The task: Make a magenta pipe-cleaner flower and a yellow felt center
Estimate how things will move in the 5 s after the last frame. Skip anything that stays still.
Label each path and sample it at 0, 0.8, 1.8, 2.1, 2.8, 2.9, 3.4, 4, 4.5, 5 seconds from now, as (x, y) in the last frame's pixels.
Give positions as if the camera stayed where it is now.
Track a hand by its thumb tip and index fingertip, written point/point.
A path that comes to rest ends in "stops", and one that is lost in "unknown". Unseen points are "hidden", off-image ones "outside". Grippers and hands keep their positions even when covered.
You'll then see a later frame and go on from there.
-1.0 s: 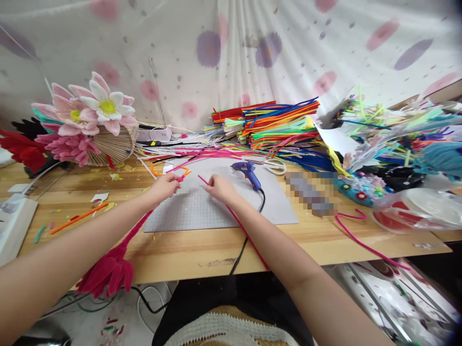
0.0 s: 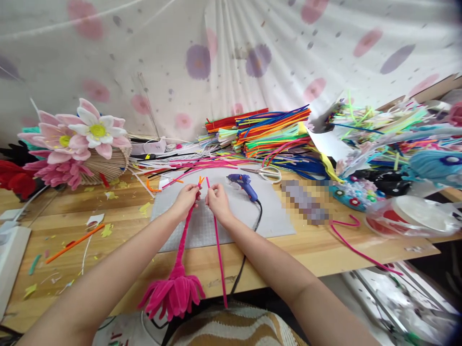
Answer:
magenta pipe-cleaner flower with stem: (174, 288) (155, 156) (111, 207) (111, 207) (121, 176) (153, 151) (194, 163) stops
magenta pipe cleaner: (217, 240) (234, 220) (224, 183) (188, 168) (161, 190) (167, 143) (204, 165) (204, 181) (204, 170) (212, 160)
left hand: (203, 188)/(201, 189) (194, 211)/(196, 213) (183, 221)/(180, 220) (164, 217)/(163, 218) (183, 204)/(179, 205) (193, 195)/(190, 195) (204, 207)/(210, 210) (205, 214)/(214, 213) (204, 217)/(210, 218) (205, 217)/(209, 216)
right hand: (208, 191)/(210, 191) (210, 187)/(211, 191) (206, 193)/(206, 194) (187, 196)/(190, 203) (184, 219)/(186, 222) (192, 208)/(194, 212) (201, 196)/(200, 201) (203, 197)/(208, 204) (200, 205)/(206, 209) (200, 203)/(206, 209)

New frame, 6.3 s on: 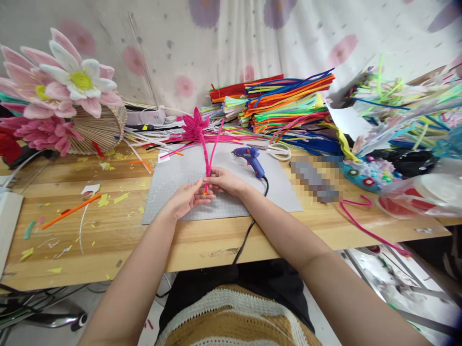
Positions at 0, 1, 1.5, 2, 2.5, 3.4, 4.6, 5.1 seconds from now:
magenta pipe-cleaner flower with stem: (195, 126) (197, 123) (195, 120) (206, 115) (201, 121) (196, 122) (196, 125) (194, 120)
magenta pipe cleaner: (216, 142) (217, 134) (216, 139) (218, 143) (225, 134) (265, 149) (261, 149) (177, 151)
left hand: (204, 181)/(210, 188) (206, 179)/(211, 186) (211, 186)/(208, 190) (209, 176)/(207, 181) (213, 180)/(216, 180) (205, 171)/(209, 160) (217, 178)/(213, 180) (208, 178)/(209, 178)
right hand: (200, 181)/(207, 179) (202, 172)/(207, 175) (201, 173)/(207, 176) (203, 159)/(209, 164) (211, 162)/(217, 163) (213, 170)/(216, 180) (182, 173)/(179, 170) (179, 161)/(156, 131)

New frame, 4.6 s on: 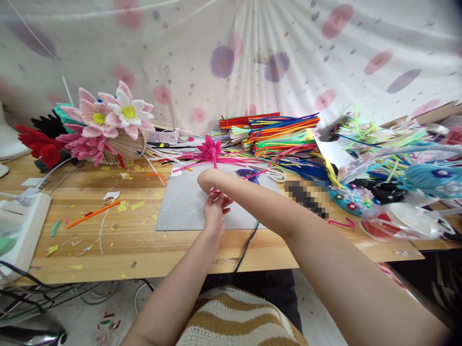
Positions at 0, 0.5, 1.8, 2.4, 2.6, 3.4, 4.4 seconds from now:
magenta pipe-cleaner flower with stem: (210, 149) (209, 146) (213, 147) (212, 148) (211, 148) (200, 138) (138, 204)
magenta pipe cleaner: (261, 172) (197, 170) (252, 167) (257, 166) (259, 166) (275, 168) (279, 158)
left hand: (225, 193)/(221, 195) (217, 193)/(217, 193) (226, 189)/(223, 192) (215, 190)/(212, 191) (213, 190)/(208, 196) (220, 176)/(223, 178) (229, 197)/(225, 203)
right hand: (194, 187)/(191, 184) (197, 178)/(182, 154) (218, 184)/(224, 185) (220, 188)/(222, 192) (219, 194)/(221, 197) (228, 195)/(229, 192) (224, 195)/(222, 192)

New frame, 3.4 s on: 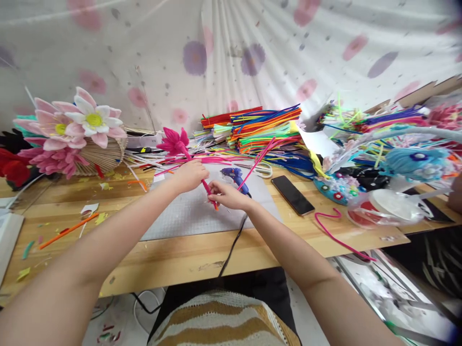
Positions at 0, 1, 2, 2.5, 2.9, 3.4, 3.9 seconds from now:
magenta pipe-cleaner flower with stem: (175, 141) (103, 220) (79, 232) (80, 233) (79, 232) (73, 236) (73, 236)
magenta pipe cleaner: (255, 165) (253, 156) (175, 137) (170, 142) (171, 146) (171, 149) (179, 152)
left hand: (201, 179)/(205, 180) (206, 201)/(205, 207) (191, 181)/(187, 185) (190, 186)/(187, 189) stops
right hand: (210, 197)/(210, 194) (200, 199)/(199, 196) (193, 176)/(198, 181) (198, 166)/(202, 171) (189, 179)/(191, 182) (194, 178)/(196, 180) (200, 170)/(199, 172)

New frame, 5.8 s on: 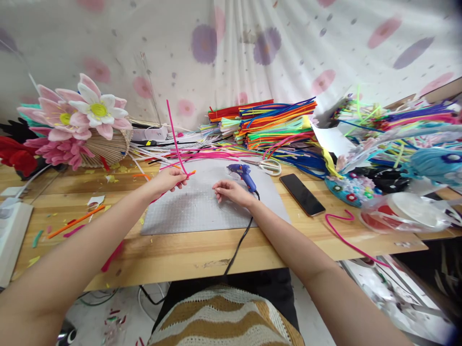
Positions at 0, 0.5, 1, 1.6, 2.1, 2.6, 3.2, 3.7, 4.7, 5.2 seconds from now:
magenta pipe-cleaner flower with stem: (95, 240) (95, 226) (110, 234) stops
magenta pipe cleaner: (174, 137) (189, 143) (194, 154) stops
left hand: (190, 177)/(188, 182) (198, 182)/(195, 186) (216, 189)/(215, 184) (212, 185)/(212, 186) (214, 188)/(215, 187) (205, 178)/(205, 177) (204, 180)/(204, 181) (213, 186)/(213, 187) (189, 172)/(188, 184) (188, 182)/(181, 175)
right hand: (214, 189)/(215, 190) (219, 187)/(223, 191) (218, 185)/(221, 191) (215, 187)/(219, 191) (214, 187)/(217, 192) (210, 182)/(215, 188) (209, 183)/(215, 188) (210, 184)/(216, 191) (214, 184)/(222, 198) (253, 185)/(255, 180)

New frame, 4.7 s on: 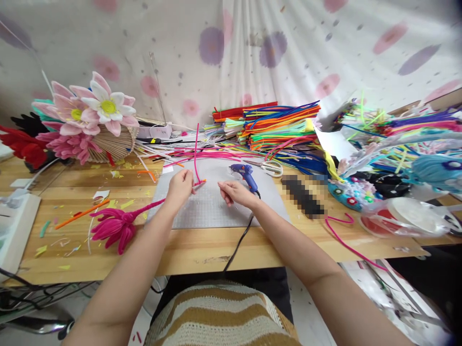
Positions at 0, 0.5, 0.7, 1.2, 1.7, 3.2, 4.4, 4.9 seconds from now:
blue hot glue gun: (245, 172) (245, 172) (243, 172) (263, 169) (259, 169) stops
magenta pipe-cleaner flower with stem: (115, 227) (115, 227) (115, 227) (115, 227) (113, 227) (101, 201) (99, 197) (92, 201)
magenta pipe cleaner: (196, 153) (196, 153) (196, 153) (196, 153) (206, 153) (198, 170) (188, 181) (188, 182)
left hand: (193, 170)/(192, 181) (191, 180)/(185, 172) (198, 179)/(192, 177) (194, 176)/(191, 174) (203, 186)/(200, 193) (190, 169)/(188, 176) (189, 181)/(186, 188) (188, 180)/(186, 185)
right hand: (217, 182)/(224, 197) (255, 185)/(257, 180) (239, 180)/(244, 176) (259, 179)/(259, 174) (266, 175)/(272, 157) (200, 175)/(202, 180) (197, 185)/(203, 193) (198, 184)/(202, 193)

